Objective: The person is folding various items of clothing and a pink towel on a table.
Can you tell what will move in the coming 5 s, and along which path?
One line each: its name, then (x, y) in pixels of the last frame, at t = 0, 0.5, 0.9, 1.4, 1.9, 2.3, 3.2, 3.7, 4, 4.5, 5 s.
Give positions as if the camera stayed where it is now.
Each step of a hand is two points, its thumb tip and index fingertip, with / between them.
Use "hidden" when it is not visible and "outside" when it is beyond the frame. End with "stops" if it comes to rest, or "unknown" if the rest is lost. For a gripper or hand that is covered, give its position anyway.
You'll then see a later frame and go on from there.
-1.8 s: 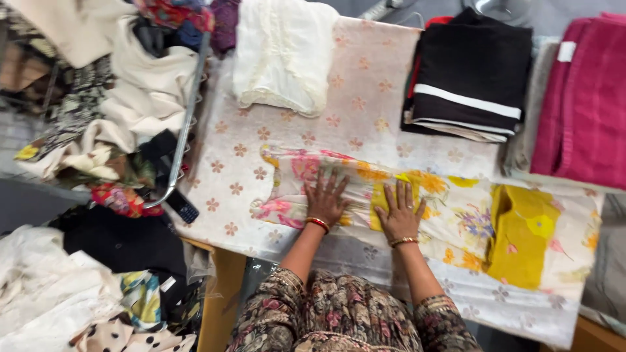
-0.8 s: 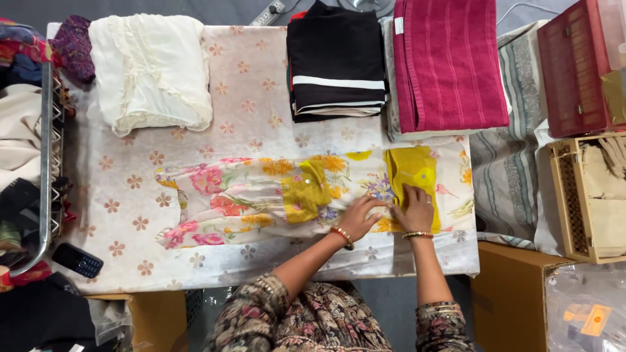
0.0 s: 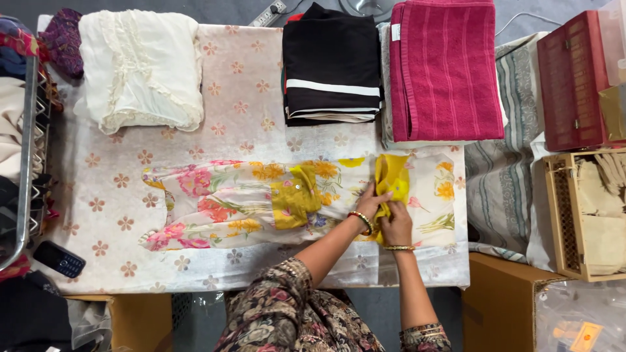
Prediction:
white floral dress with yellow trim: (305, 198) (303, 199) (304, 200) (292, 202) (307, 199) (307, 201) (328, 195) (318, 200) (316, 203) (303, 202) (293, 197)
left hand: (390, 192)/(388, 179) (361, 194)/(355, 177) (382, 205)/(385, 183) (346, 210)/(352, 199) (291, 205)/(306, 201) (342, 195)/(347, 192) (451, 169)/(445, 149) (454, 159)/(452, 161) (468, 174)/(471, 167) (428, 197)/(433, 168) (391, 216)/(393, 193)
right hand: (384, 215)/(386, 200) (366, 220)/(371, 200) (438, 201)/(458, 192) (388, 214)/(400, 203) (424, 208)/(433, 198) (413, 231)/(424, 208) (442, 227)/(438, 231) (450, 221)/(457, 218) (463, 226)/(461, 230) (467, 223)/(484, 234) (410, 205)/(428, 197)

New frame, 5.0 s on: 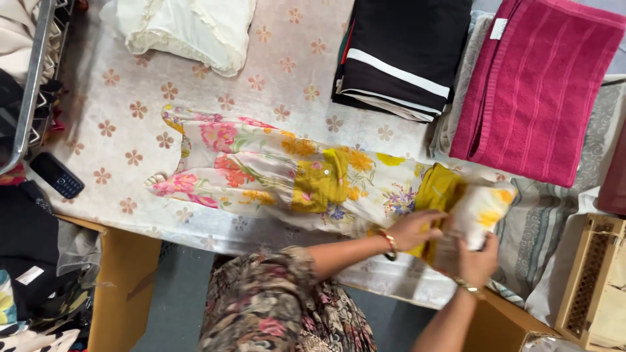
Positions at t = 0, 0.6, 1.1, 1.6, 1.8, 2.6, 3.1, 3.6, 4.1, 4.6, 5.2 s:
white floral dress with yellow trim: (333, 186) (307, 187) (320, 187) (306, 187) (308, 187) (270, 202) (274, 203) (245, 194) (232, 183) (268, 166) (291, 182)
left hand: (434, 239)/(442, 216) (371, 231)/(371, 204) (355, 223)/(358, 206) (347, 194)/(346, 195) (284, 228)/(282, 228) (250, 224)/(262, 213) (281, 236)/(255, 220) (214, 218)/(199, 209) (201, 195)/(191, 182) (225, 228)/(230, 219) (235, 172)/(241, 166)
right hand: (455, 233)/(476, 231) (410, 229)/(433, 217) (403, 228)/(416, 213) (401, 225)/(412, 212) (399, 226)/(410, 212) (274, 243)/(283, 213) (263, 171)/(261, 144) (204, 154)/(201, 136) (220, 143)/(208, 115) (335, 232)/(318, 221) (341, 190)/(343, 182)

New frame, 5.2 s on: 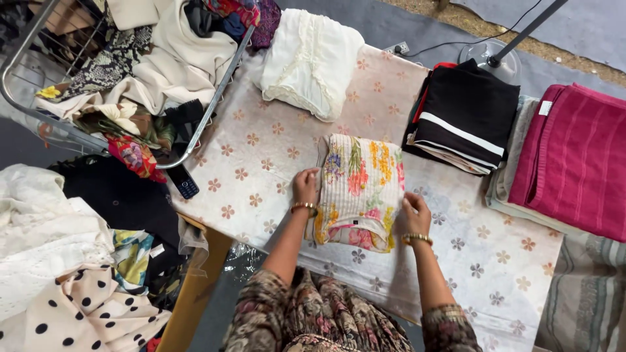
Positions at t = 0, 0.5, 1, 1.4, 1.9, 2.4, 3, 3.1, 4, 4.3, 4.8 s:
white floral dress with yellow trim: (360, 191) (366, 203) (368, 200) (364, 191) (370, 172) (368, 159) (366, 167) (367, 169) (369, 157) (369, 156) (367, 162)
left hand: (314, 176)/(318, 173) (333, 161)/(336, 170) (333, 160)/(327, 159) (339, 212)/(326, 197) (369, 112)/(371, 119) (331, 183)/(326, 173) (333, 203)/(321, 190) (332, 211)/(321, 203) (337, 187)/(338, 177) (338, 172)/(331, 154) (334, 231)/(324, 211)
right hand: (403, 202)/(404, 197) (417, 173)/(409, 179) (412, 172)/(408, 178) (391, 216)/(407, 203) (434, 135)/(463, 109) (390, 204)/(407, 186) (390, 214)/(402, 198) (387, 222)/(402, 203) (394, 197)/(405, 172) (393, 183)/(414, 156) (384, 231)/(402, 209)

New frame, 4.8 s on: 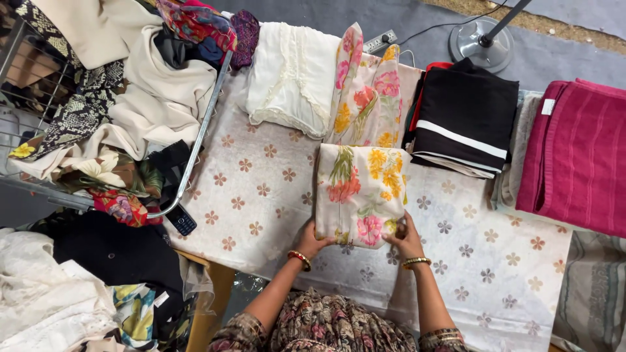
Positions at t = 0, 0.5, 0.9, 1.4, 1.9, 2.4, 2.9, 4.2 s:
white floral dress with yellow trim: (364, 164) (365, 163) (358, 182) (359, 182) (370, 173) (365, 170) (364, 166) (382, 157)
left hand: (335, 238)/(324, 217) (329, 236)/(321, 217) (320, 258)/(310, 239) (341, 175)/(335, 161) (371, 168)/(369, 152) (392, 184)/(392, 180) (390, 180)/(392, 171) (372, 77)/(362, 38)
right hand: (385, 233)/(403, 208) (388, 243)/(393, 228) (391, 265)/(393, 253) (385, 185)/(395, 160) (412, 189)/(416, 175) (402, 214)/(402, 213) (391, 240)/(384, 230) (403, 87)/(421, 70)

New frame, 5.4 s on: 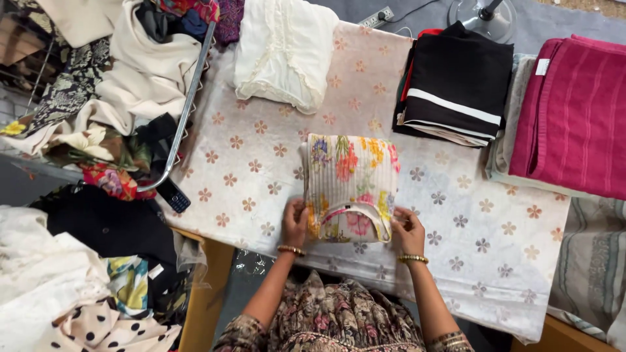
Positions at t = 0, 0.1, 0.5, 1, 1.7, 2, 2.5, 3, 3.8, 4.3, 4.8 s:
white floral dress with yellow trim: (350, 186) (353, 189) (355, 185) (366, 207) (365, 210) (368, 209) (371, 205) (369, 208) stops
left hand: (310, 216)/(313, 209) (311, 211)/(307, 201) (330, 211)/(312, 191) (328, 202)/(318, 184) (349, 155)/(344, 158) (345, 154)/(342, 159) (373, 174)/(367, 152) (348, 190)/(345, 177) (321, 207)/(322, 205) (317, 223)/(312, 217) (321, 213)/(319, 198)
right hand: (395, 225)/(392, 214) (391, 221)/(395, 209) (380, 222)/(386, 209) (406, 227)/(411, 223) (405, 193)/(404, 186) (416, 186)/(416, 182) (423, 187)/(432, 179) (403, 213)/(414, 205) (398, 241)/(396, 238) (387, 253)/(390, 247) (387, 248)/(393, 248)

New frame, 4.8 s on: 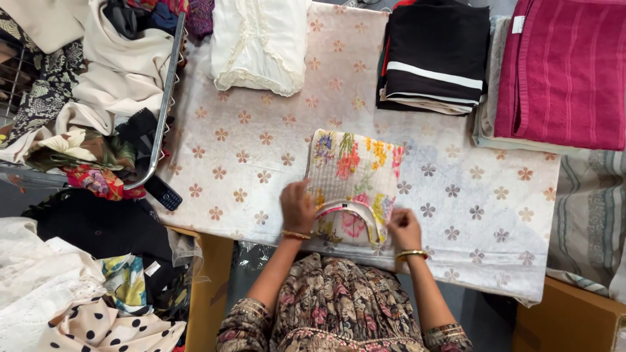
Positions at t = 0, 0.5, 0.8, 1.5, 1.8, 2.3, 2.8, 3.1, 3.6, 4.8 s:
left hand: (307, 195)/(303, 179) (382, 215)/(393, 183) (376, 222)/(385, 201) (402, 193)/(398, 169) (391, 185)/(402, 161) (393, 183)/(400, 178) (391, 184)/(397, 181) (391, 183)/(397, 180) (395, 184)/(404, 174) (360, 163)/(361, 139)
right hand: (380, 224)/(386, 224) (403, 147)/(405, 137) (409, 138)/(409, 130) (380, 218)/(383, 203) (406, 199)/(408, 188) (401, 194)/(400, 190) (400, 195)/(405, 185) (394, 201)/(394, 189) (397, 186)/(393, 178) (363, 165)/(370, 142)

